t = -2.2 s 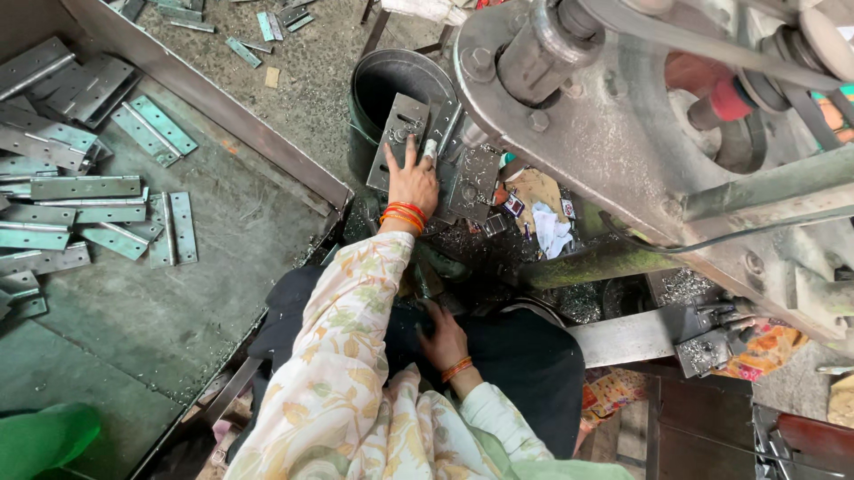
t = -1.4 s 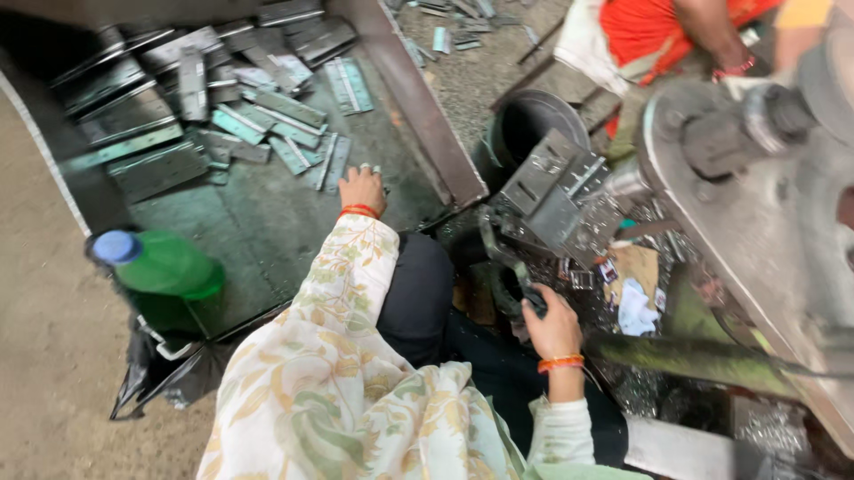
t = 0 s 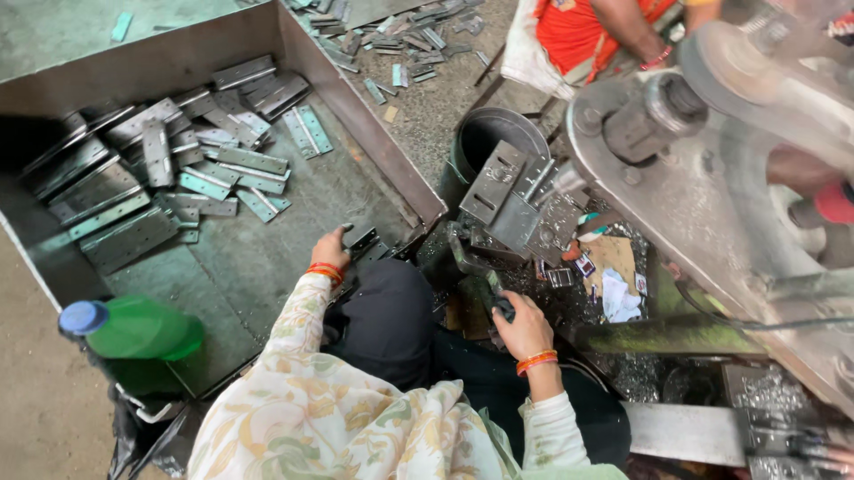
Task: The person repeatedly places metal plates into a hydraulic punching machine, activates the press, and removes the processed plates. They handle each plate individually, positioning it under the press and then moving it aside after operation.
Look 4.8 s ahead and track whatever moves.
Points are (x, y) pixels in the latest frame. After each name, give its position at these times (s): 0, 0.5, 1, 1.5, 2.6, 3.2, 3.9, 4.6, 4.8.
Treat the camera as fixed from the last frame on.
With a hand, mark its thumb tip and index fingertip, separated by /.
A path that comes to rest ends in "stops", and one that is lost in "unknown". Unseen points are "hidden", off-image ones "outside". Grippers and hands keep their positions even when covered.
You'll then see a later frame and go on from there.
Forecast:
steel hinge plate: (363, 245) (475, 208) (507, 226) (518, 222) (528, 204) (536, 192) (537, 189) (540, 181) (532, 194)
bent metal lever with black grip: (503, 305) (496, 308) (495, 316) (492, 320) (480, 354) (498, 328) (497, 327) (485, 338) (490, 323)
left hand: (349, 244)/(351, 218) (456, 205)/(463, 175) (484, 249)/(489, 227) (492, 249)/(496, 230) (507, 232)/(503, 226) (517, 224)/(515, 219) (514, 222)/(515, 207) (517, 215)/(518, 199) (505, 231)/(502, 223)
right hand: (495, 309)/(501, 294) (485, 314)/(492, 296) (482, 321)/(491, 303) (480, 330)/(494, 305) (470, 359)/(484, 330) (487, 335)/(498, 312) (488, 339)/(497, 315) (474, 352)/(489, 324) (481, 339)/(494, 310)

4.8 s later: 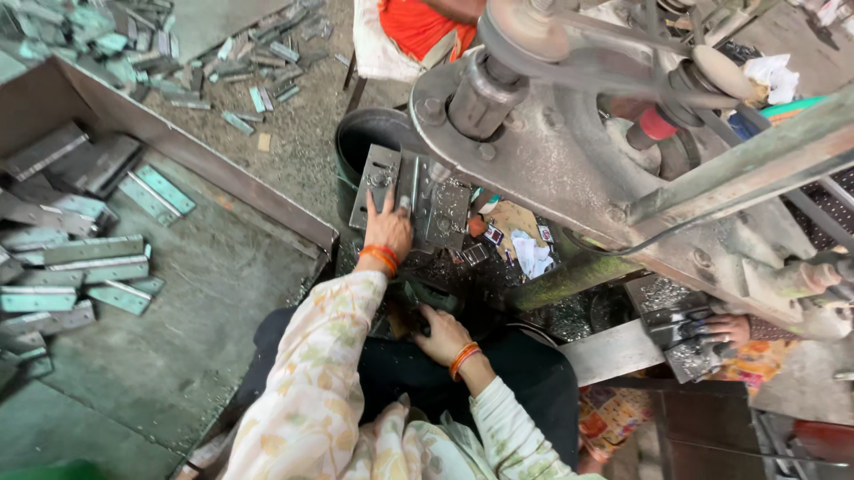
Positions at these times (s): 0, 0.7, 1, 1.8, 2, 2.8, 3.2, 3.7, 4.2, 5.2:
steel hinge plate: (415, 187) (411, 216) (403, 231) (410, 229) (410, 233) (413, 215) (413, 214) (414, 210) (417, 198) (420, 187)
bent metal lever with black grip: (420, 321) (412, 319) (433, 341) (433, 341) (433, 341) (421, 342) (422, 325) (418, 345) stops
left hand: (406, 228)/(402, 221) (391, 243)/(393, 235) (387, 238)/(386, 225) (397, 255)/(397, 232) (401, 273)/(397, 242) (398, 247)/(405, 226) (400, 253)/(404, 229) (405, 244)/(406, 228) (409, 225)/(409, 213) (412, 229)/(411, 218)
right hand: (418, 339)/(422, 307) (406, 331)/(410, 305) (417, 300)/(435, 266) (413, 290)/(415, 251) (416, 306)/(425, 254) (417, 355)/(423, 315) (417, 340)/(422, 303) (414, 360)/(416, 325) (414, 361)/(419, 330) (412, 363)/(415, 333)

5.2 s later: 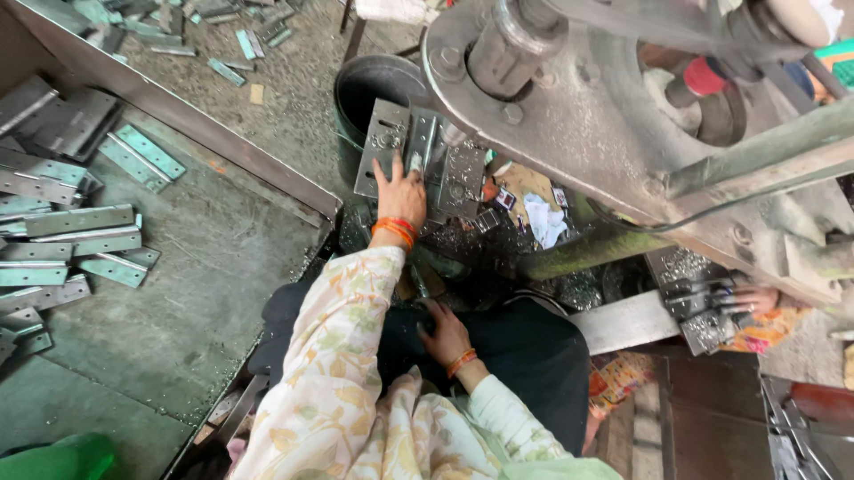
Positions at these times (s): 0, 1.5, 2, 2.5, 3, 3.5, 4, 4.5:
steel hinge plate: (120, 264) (120, 264) (120, 264) (120, 264) (153, 294) (222, 269) (418, 189) (419, 182)
folded steel hinge plate: (80, 220) (80, 220) (80, 220) (78, 217) (99, 237) stops
open steel hinge plate: (93, 240) (93, 240) (93, 240) (98, 236) (124, 288) stops
bent metal lever with black grip: (426, 317) (434, 265) (458, 272) (461, 275) (446, 267) (435, 263) (429, 275) (421, 284)
left hand: (419, 190)/(417, 178) (285, 206)/(281, 185) (128, 231)/(117, 210) (129, 231)/(132, 224) (198, 277)/(197, 275) (244, 252)/(235, 247) (411, 217)/(409, 180) (417, 226)/(411, 175)
right hand: (419, 328)/(422, 298) (432, 278)/(436, 252) (448, 278)/(450, 255) (450, 280)/(453, 257) (438, 273)/(440, 251) (428, 272)/(430, 251) (420, 284)/(425, 260) (416, 302)/(421, 266)

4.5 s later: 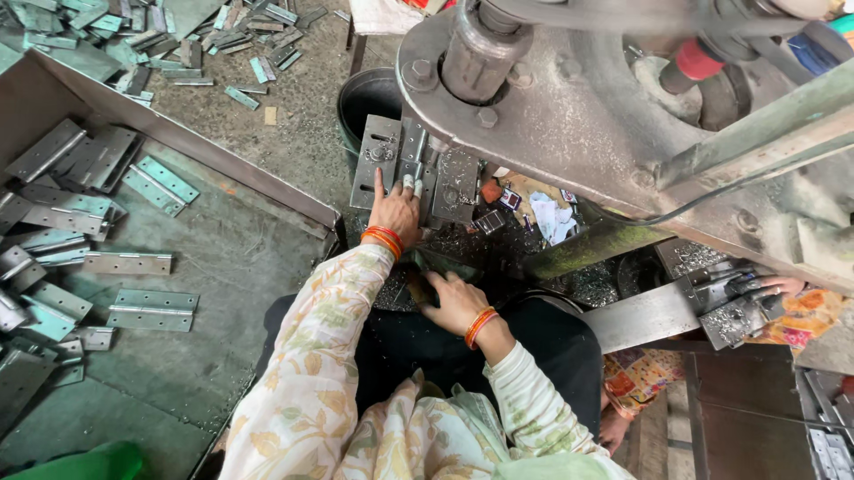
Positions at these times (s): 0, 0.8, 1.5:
steel hinge plate: (415, 191) (416, 179) (417, 163)
bent metal lever with black grip: (428, 291) (439, 325) (440, 324)
left hand: (424, 233)/(415, 183) (423, 214)/(413, 198) (423, 196)/(418, 183)
right hand: (425, 309)/(428, 273) (434, 340)/(434, 306) (433, 338)/(433, 308)

